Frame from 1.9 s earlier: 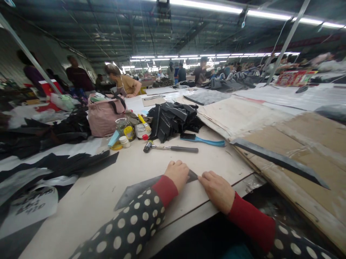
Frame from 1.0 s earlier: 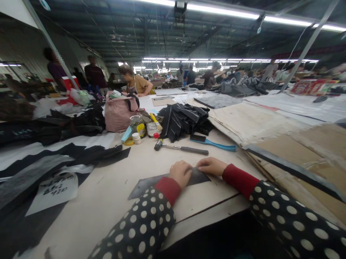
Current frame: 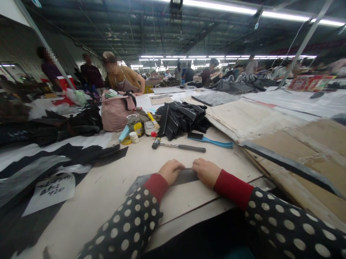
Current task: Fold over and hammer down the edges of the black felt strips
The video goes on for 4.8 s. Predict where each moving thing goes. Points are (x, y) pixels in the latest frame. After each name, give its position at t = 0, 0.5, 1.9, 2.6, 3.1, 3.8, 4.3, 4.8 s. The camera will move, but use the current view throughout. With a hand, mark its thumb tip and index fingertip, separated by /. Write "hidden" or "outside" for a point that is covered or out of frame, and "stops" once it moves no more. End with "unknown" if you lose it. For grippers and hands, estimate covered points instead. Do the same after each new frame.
black felt strip: (180, 177) (180, 179) (188, 176) (182, 178) (177, 179) (172, 181) (183, 188) (184, 201)
left hand: (179, 170)/(186, 169) (177, 172)/(183, 171) (183, 170)/(188, 171) (173, 173)/(179, 171) (170, 174)/(176, 172) (162, 177)/(171, 176) (154, 175)/(156, 162) (160, 176)/(162, 163)
right hand: (197, 171)/(195, 173) (192, 170)/(186, 170) (199, 170)/(191, 170) (192, 171)/(184, 171) (182, 175)/(184, 177) (176, 178)/(174, 180) (183, 188)/(176, 184) (169, 175)/(162, 168)

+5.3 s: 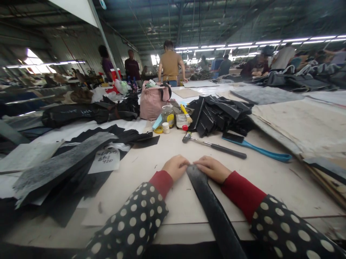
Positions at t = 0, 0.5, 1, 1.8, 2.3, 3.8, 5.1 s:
black felt strip: (211, 205) (210, 207) (210, 207) (210, 214) (210, 213) (207, 182) (226, 181)
left hand: (185, 167)/(190, 166) (187, 166)/(191, 169) (179, 167)/(184, 170) (192, 171)/(196, 170) (191, 172)/(197, 173) (192, 175)/(196, 177) (198, 181)/(198, 181)
right hand: (198, 167)/(192, 165) (200, 170)/(193, 169) (197, 172)/(195, 174) (202, 170)/(198, 169) (204, 173)/(199, 175) (206, 176)/(199, 175) (208, 182)/(203, 181)

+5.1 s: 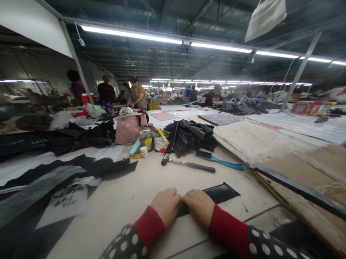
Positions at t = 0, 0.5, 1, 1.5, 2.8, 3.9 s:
black felt strip: (203, 198) (188, 193) (191, 192) (191, 192) (188, 192) (196, 194)
small hammer with black grip: (187, 164) (186, 164) (217, 192) (219, 195) (220, 201) (207, 172)
left hand: (178, 204)/(179, 204) (166, 192)/(172, 189) (179, 197)/(180, 192) (179, 198)/(181, 191) (177, 204)/(181, 205) (174, 196)/(180, 188)
right hand: (187, 202)/(184, 203) (196, 166)/(192, 164) (227, 200)/(220, 191) (231, 207)/(222, 193) (233, 212)/(223, 199) (204, 178)/(199, 173)

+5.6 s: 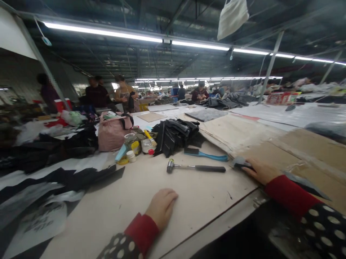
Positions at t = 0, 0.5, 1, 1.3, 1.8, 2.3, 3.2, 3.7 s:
black felt strip with grey edge: hidden (199, 172) (180, 201) (182, 199) (180, 201) (182, 199) stops
wide grey-backed felt piece: (24, 200) (24, 200) outside outside (96, 202) (95, 198) (102, 196) (99, 205)
left hand: (172, 200)/(179, 198) (158, 193)/(163, 188) (44, 201)/(44, 188) (52, 189)/(58, 179) (139, 196)/(143, 188) (133, 195)/(138, 193) unknown

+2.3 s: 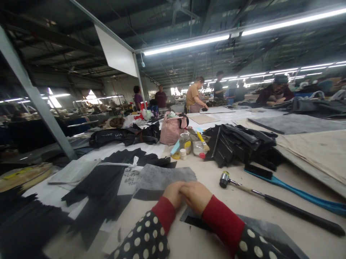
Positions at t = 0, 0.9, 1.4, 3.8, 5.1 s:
black felt strip with grey edge: (238, 229) (238, 229) (238, 229) (240, 218) (237, 226)
wide grey-backed felt piece: (164, 180) (165, 180) (168, 187) (168, 183) (168, 183)
right hand: (185, 194)/(184, 196) (185, 197)/(188, 197) (177, 201)/(176, 200) (304, 235)/(298, 233) (291, 243)/(294, 243)

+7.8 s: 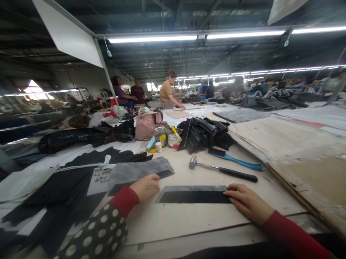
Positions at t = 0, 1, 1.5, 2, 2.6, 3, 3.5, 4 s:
left hand: (157, 189)/(161, 191) (227, 198)/(233, 197) stops
right hand: (233, 199)/(224, 195) (235, 189)/(234, 194) (238, 197)/(237, 198) (240, 199)/(231, 197) (244, 203)/(233, 203) (246, 207)/(235, 204) (234, 194)/(225, 190) (235, 196)/(225, 191)

